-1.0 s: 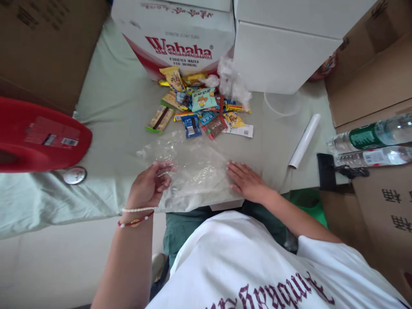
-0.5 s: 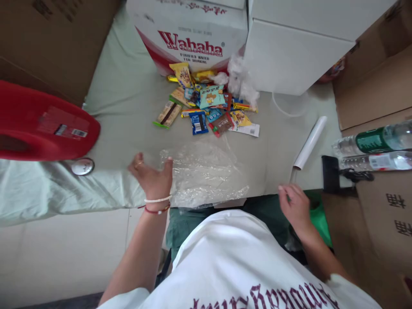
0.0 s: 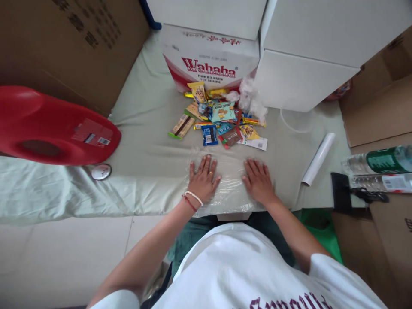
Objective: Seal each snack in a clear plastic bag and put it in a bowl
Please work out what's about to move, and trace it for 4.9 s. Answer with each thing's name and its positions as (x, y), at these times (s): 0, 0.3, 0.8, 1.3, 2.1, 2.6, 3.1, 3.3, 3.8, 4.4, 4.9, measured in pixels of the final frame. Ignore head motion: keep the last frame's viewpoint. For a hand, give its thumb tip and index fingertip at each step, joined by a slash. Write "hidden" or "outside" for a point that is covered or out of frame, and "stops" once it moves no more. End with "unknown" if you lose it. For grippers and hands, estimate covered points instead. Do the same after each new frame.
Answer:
clear plastic bag: (227, 182) (226, 181) (228, 183) (229, 186) (226, 184) (226, 185) (225, 185) (221, 185) (219, 184) (218, 173) (217, 174)
brown snack packet with red ends: (230, 136) (230, 136) (238, 132) (215, 178) (216, 187) (216, 187) (216, 187) (216, 187) (216, 187) (216, 187) (221, 182)
light blue snack packet: (224, 127) (224, 127) (224, 127) (224, 127) (247, 146) (215, 179) (217, 178) (218, 176) stops
left hand: (218, 177)/(216, 162) (208, 175)/(208, 161) (206, 182)/(203, 166) (206, 182)/(202, 166) (206, 182)/(202, 166) (204, 181)/(203, 166) (204, 182)/(202, 166) (199, 182)/(196, 166) (189, 212)/(201, 192) (180, 178)/(170, 172) (215, 186)/(222, 177)
right hand: (244, 177)/(243, 164) (256, 154)/(251, 149) (241, 141)/(238, 130) (214, 163)/(216, 159) (248, 142)/(245, 143) (214, 172)/(217, 168) (218, 189)/(215, 170) (227, 200)/(227, 178) (241, 195)/(238, 195) (232, 155)/(230, 149) (220, 166)/(214, 166)

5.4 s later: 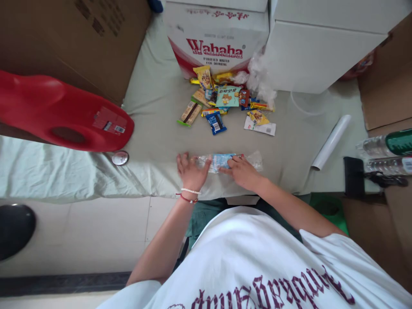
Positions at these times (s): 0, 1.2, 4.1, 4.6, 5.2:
clear plastic bag: (225, 162) (227, 157) hidden (298, 103) (298, 103)
clear plastic bag: hidden hidden (283, 47) (250, 172) (250, 183)
brown snack packet with red ends: (239, 159) hidden hidden (298, 103) (298, 103)
right hand: (230, 171)/(219, 169) (205, 161)/(211, 156) (297, 39)/(290, 48) (248, 170)/(247, 171) (264, 167)/(259, 169)

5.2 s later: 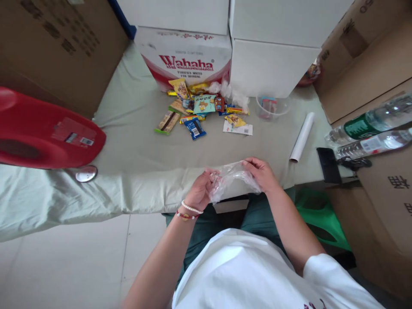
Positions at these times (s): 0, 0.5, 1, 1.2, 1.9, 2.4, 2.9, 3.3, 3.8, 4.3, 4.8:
clear plastic bag: (232, 180) (220, 161) (213, 161) (209, 168) (219, 166) (223, 165) stops
mint green snack packet: (204, 104) (204, 104) (204, 104) (204, 104) (204, 104) (204, 104) (204, 104) (216, 94) (224, 167) stops
brown nut snack packet: (220, 104) (220, 104) (220, 104) (220, 104) (220, 104) (220, 104) (220, 104) (220, 104) (220, 104) (209, 107) (221, 123)
left hand: (216, 172)/(217, 175) (202, 186)/(211, 185) (207, 187)/(210, 179) (188, 182)/(183, 179) (196, 152)/(194, 157) (199, 156)/(198, 152) (213, 169)/(210, 153) (213, 169)/(210, 152) (205, 167)/(205, 153) stops
right hand: (243, 162)/(240, 166) (249, 157)/(238, 157) (219, 159)/(224, 149) (224, 157)/(227, 149) (242, 158)/(242, 151) (243, 157)/(244, 151) (223, 117)/(217, 110) (219, 94)/(217, 97) (224, 153)/(224, 155) (212, 112)/(205, 106) (213, 92)/(212, 94)

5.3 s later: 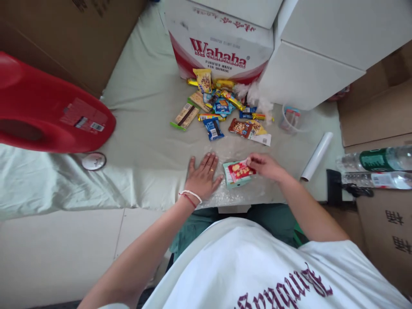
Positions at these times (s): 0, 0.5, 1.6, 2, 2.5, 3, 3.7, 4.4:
clear plastic bag: (237, 178) (237, 179) (238, 177) (236, 175) (234, 177) (230, 179) (228, 168) (236, 166)
mint green snack packet: (236, 176) (230, 168) (225, 173) (229, 170) (238, 173) (238, 171) (238, 171) (243, 171)
red snack packet: (241, 170) (234, 173) (228, 169) (231, 164) (238, 166) (238, 163) (238, 163) (240, 168)
left hand: (221, 176)/(219, 157) (222, 175)/(219, 157) (218, 173)/(217, 157) (218, 174)/(217, 157) (204, 185)/(220, 173) (203, 177)/(206, 175) (186, 162)/(180, 159) (242, 165)/(241, 163)
right hand: (245, 158)/(247, 162) (240, 182)/(227, 169) (228, 181)/(222, 164) (230, 179)/(224, 163) (243, 189)/(239, 168) (257, 167)/(251, 165) (250, 158)/(246, 159) (250, 161)/(247, 154)

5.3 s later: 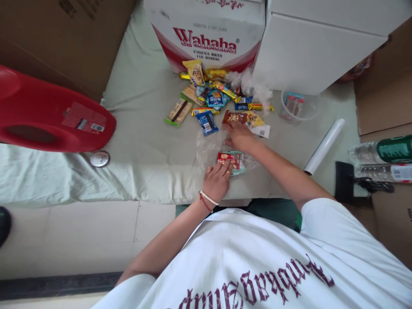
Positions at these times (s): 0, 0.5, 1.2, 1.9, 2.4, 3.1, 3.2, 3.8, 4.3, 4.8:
clear plastic bag: (222, 153) (224, 161) (238, 161) (228, 157) (225, 156) (312, 92) (297, 106) (296, 108) stops
clear plastic bag: hidden hidden hidden hidden hidden hidden hidden (261, 89) (259, 135) (222, 165)
crumpled clear plastic bag: hidden hidden hidden hidden hidden hidden hidden hidden (250, 143) (258, 93)
mint green snack packet: (236, 165) (230, 172) hidden hidden hidden (312, 92) (297, 106) (296, 108) stops
left hand: (227, 175)/(237, 163) (225, 174)/(230, 169) (226, 164)/(228, 164) (233, 178)/(237, 163) (194, 182)/(200, 179) (196, 180)/(199, 176) (195, 179)/(199, 175) (195, 180)/(199, 176) (215, 185)/(222, 185) (222, 172)/(218, 170)
right hand: (225, 141)/(222, 129) (229, 166)/(222, 164) (228, 175)/(223, 172) (236, 155)/(234, 156) (219, 165)/(223, 156) (322, 82)/(316, 84) (301, 92)/(300, 94) (270, 96)/(271, 93) (266, 155)/(264, 149) (246, 182)/(242, 174)

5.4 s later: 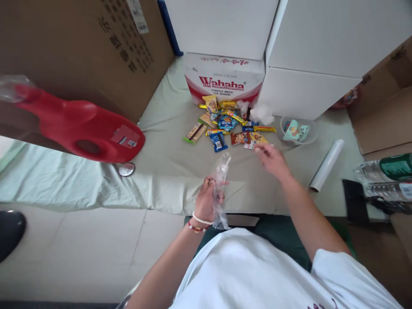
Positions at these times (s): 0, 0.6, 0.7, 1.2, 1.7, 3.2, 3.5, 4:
clear plastic bag: (221, 185) (235, 182) (233, 186) (232, 181) (227, 181) (227, 184) (227, 185) (229, 188)
bright blue snack packet: (226, 123) (226, 123) (226, 123) (226, 123) (226, 123) (226, 123) (223, 119) (282, 158)
left hand: (218, 177)/(216, 179) (229, 184)/(226, 185) (223, 180)/(223, 188) (225, 180)/(227, 186) (201, 188)/(200, 186) (206, 180)/(205, 163) stops
right hand: (254, 148)/(251, 147) (237, 176)/(240, 179) (242, 176)/(245, 178) (237, 178)/(240, 178) (250, 173)/(254, 175) (249, 141)/(244, 141) (226, 121)/(224, 122) (281, 156)/(284, 159)

